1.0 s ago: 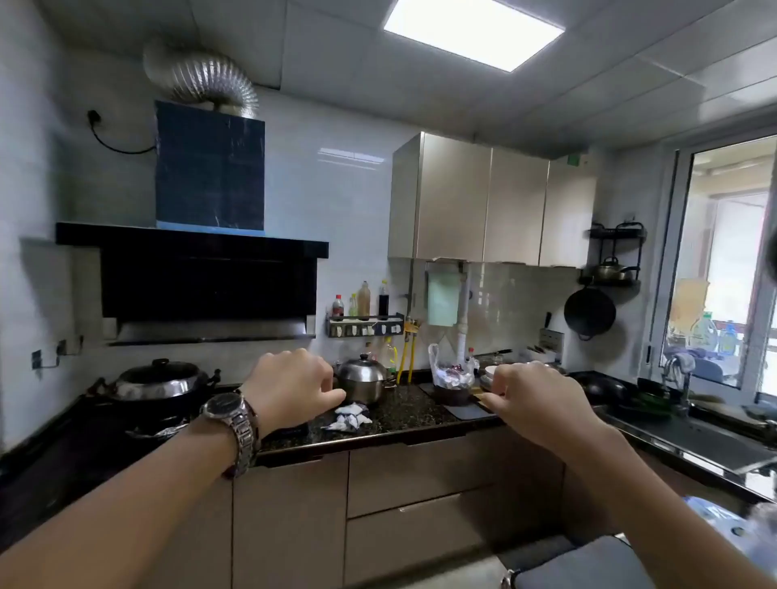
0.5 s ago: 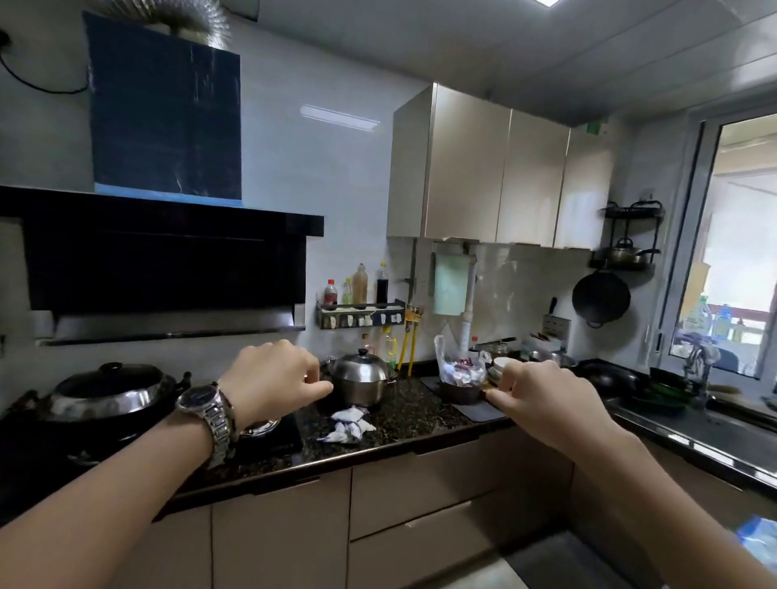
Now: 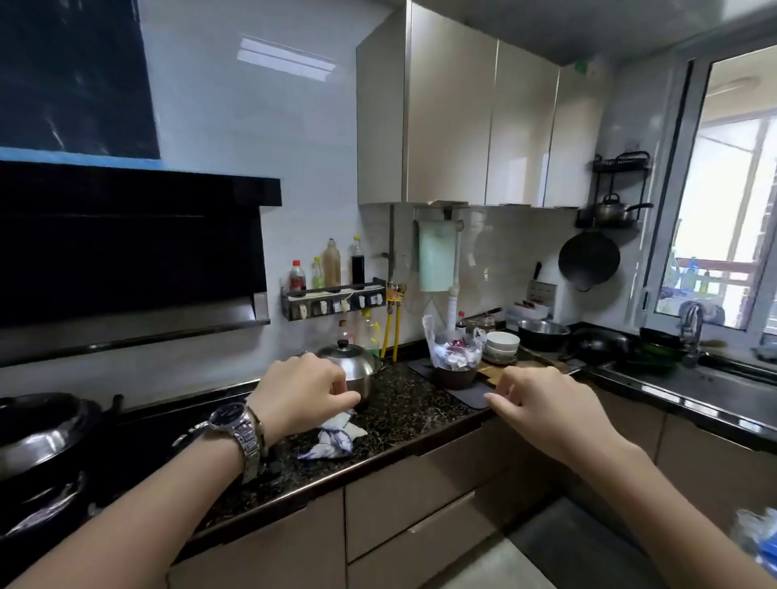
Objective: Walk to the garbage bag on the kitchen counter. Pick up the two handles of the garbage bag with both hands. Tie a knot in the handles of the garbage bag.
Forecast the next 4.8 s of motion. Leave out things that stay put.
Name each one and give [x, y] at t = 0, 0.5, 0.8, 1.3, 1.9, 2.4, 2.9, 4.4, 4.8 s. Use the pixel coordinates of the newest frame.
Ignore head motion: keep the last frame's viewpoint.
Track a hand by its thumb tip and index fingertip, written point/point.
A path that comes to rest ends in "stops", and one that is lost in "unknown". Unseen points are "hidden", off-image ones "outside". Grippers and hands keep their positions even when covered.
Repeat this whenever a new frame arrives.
left hand: [363, 389]/[342, 396] [422, 329]/[408, 335] [433, 333]/[422, 338] [444, 322]/[435, 327] [462, 320]/[456, 324] [433, 313]/[426, 310] [434, 318]/[430, 321] [456, 327]/[451, 323] [459, 326]/[457, 328]
right hand: [480, 385]/[498, 388] [484, 324]/[496, 329] [479, 331]/[490, 337] [488, 322]/[495, 326] [494, 328]/[498, 330] [478, 334]/[483, 336] [480, 338]/[480, 346] [459, 329]/[461, 325] [457, 331]/[456, 327]

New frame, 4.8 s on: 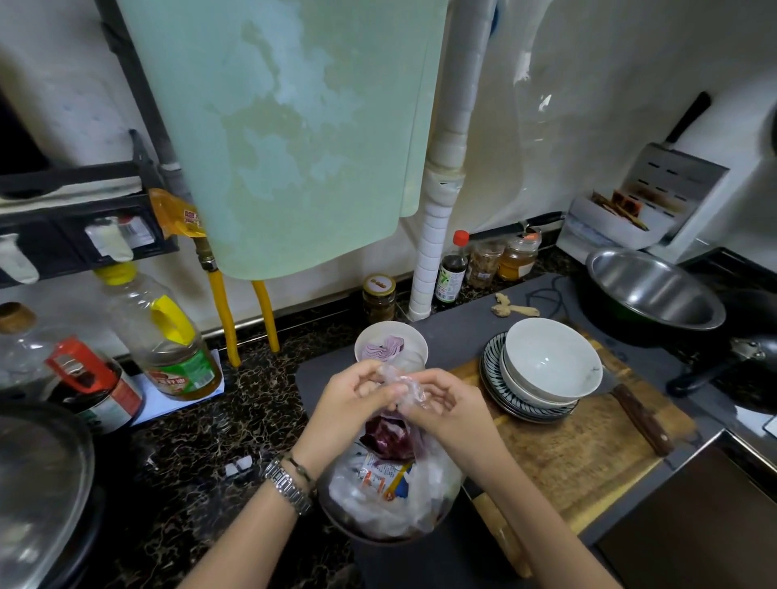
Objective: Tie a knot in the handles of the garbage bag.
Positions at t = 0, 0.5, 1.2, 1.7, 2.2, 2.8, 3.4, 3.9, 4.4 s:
left hand: [409, 390]/[404, 385] [401, 400]/[394, 395] [409, 406]/[402, 370] [393, 382]/[373, 398] [401, 389]/[390, 386] [349, 375]/[346, 383] [315, 390]/[313, 399] [330, 377]/[331, 380] [376, 383]/[374, 371]
right hand: [399, 408]/[400, 384] [413, 383]/[413, 384] [409, 377]/[411, 379] [407, 393]/[406, 386] [408, 389]/[409, 384] [439, 404]/[447, 407] [456, 417]/[460, 423] [455, 415]/[458, 412] [428, 395]/[437, 378]

